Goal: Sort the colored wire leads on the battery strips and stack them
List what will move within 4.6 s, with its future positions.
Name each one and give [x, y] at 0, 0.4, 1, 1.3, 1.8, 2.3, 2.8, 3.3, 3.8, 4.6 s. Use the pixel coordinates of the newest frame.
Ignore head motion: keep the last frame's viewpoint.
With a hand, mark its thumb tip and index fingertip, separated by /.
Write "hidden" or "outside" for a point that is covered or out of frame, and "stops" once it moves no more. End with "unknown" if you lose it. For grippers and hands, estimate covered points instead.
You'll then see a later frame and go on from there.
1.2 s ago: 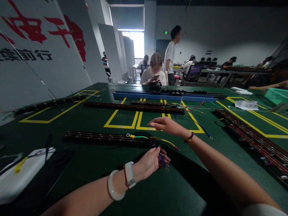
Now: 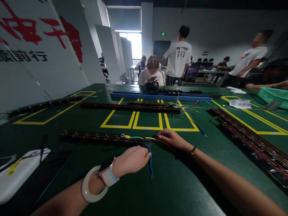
right hand: [158, 137]/[156, 137] [143, 134]/[138, 140] [152, 146]/[156, 144] [153, 144]/[158, 147] [154, 146]/[154, 146] [157, 150]/[167, 157] [159, 150]/[167, 156] [160, 134]/[164, 135] [158, 148]/[167, 147] [149, 132]/[149, 132]

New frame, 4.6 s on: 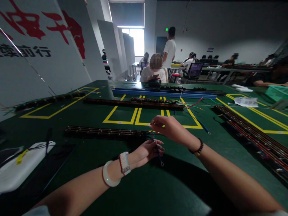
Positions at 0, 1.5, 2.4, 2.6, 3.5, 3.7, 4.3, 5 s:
right hand: [151, 127]/[151, 127] [158, 136]/[159, 139] [151, 136]/[151, 141] [156, 142]/[152, 130] [159, 139]/[160, 143] [158, 142]/[159, 144] [161, 147]/[169, 153] [167, 134]/[170, 135]

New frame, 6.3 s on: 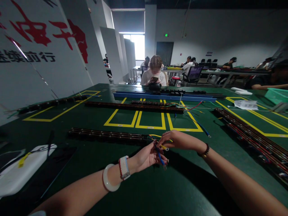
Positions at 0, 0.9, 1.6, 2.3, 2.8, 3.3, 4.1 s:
short black battery strip with colored wire leads: [110, 136] [107, 134] [109, 135] [109, 135] [108, 135] [107, 135] [137, 123]
left hand: [156, 140]/[163, 151] [160, 145]/[163, 154] [160, 143]/[158, 151] [160, 154]/[151, 164] unknown
right hand: [162, 149]/[157, 149] [131, 134]/[132, 135] [160, 138]/[160, 140] [161, 138]/[160, 139] [134, 155]/[122, 149] [139, 146]/[138, 134] [166, 124]/[167, 119]

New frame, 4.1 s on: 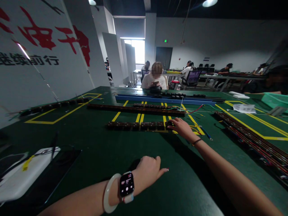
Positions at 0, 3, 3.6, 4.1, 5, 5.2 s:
short black battery strip with colored wire leads: [141, 126] [152, 115] stops
long black battery strip with red, green and blue leads: hidden hidden [151, 125] [120, 132] [114, 132] [105, 132]
left hand: [167, 173]/[156, 167] [168, 159]/[165, 166] [166, 153]/[162, 163] [167, 163]/[164, 177] [170, 160]/[167, 171] [169, 159]/[167, 170]

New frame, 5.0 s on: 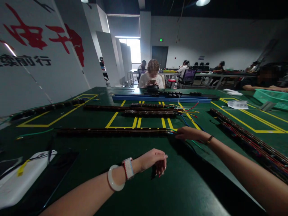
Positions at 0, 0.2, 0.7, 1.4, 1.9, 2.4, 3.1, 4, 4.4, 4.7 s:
long black battery strip with red, green and blue leads: [112, 132] [104, 132] [100, 133] [103, 133] [103, 131] [104, 133] [103, 133] stops
left hand: [169, 156]/[167, 168] [168, 156]/[166, 167] [164, 147]/[166, 155] [158, 143]/[159, 151] [161, 143]/[165, 144] [160, 144]/[165, 146] [160, 144]/[162, 148] [158, 144]/[164, 147] [160, 144]/[163, 149] [160, 143]/[162, 150]
right hand: [176, 138]/[180, 139] [164, 141]/[167, 142] [160, 146]/[163, 145] [161, 149]/[165, 150] [162, 144]/[163, 148] [165, 148]/[160, 143] [165, 137]/[169, 139] [167, 150]/[163, 150] [150, 130]/[154, 133] [141, 126]/[144, 129]

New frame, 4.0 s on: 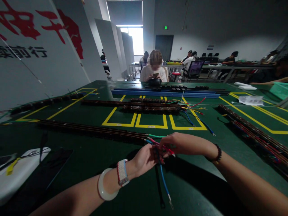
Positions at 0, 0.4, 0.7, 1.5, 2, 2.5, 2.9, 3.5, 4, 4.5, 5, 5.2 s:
left hand: [157, 145]/[163, 149] [159, 145]/[162, 151] [159, 144]/[161, 152] [160, 146]/[158, 155] [160, 152]/[154, 159] [159, 146]/[161, 154] [160, 147]/[159, 155] [159, 142]/[163, 149] [158, 142]/[163, 150] [161, 146]/[164, 148] [159, 146]/[161, 146] [160, 145]/[162, 147]
right hand: [166, 153]/[161, 152] [147, 129]/[152, 133] [138, 124]/[142, 127] [162, 137]/[163, 137] [162, 136]/[164, 137] [156, 138]/[155, 148] [168, 152]/[162, 134] [161, 152]/[169, 155] [160, 157]/[164, 153] [165, 154]/[161, 149] [160, 156]/[159, 147] [162, 162]/[166, 152]

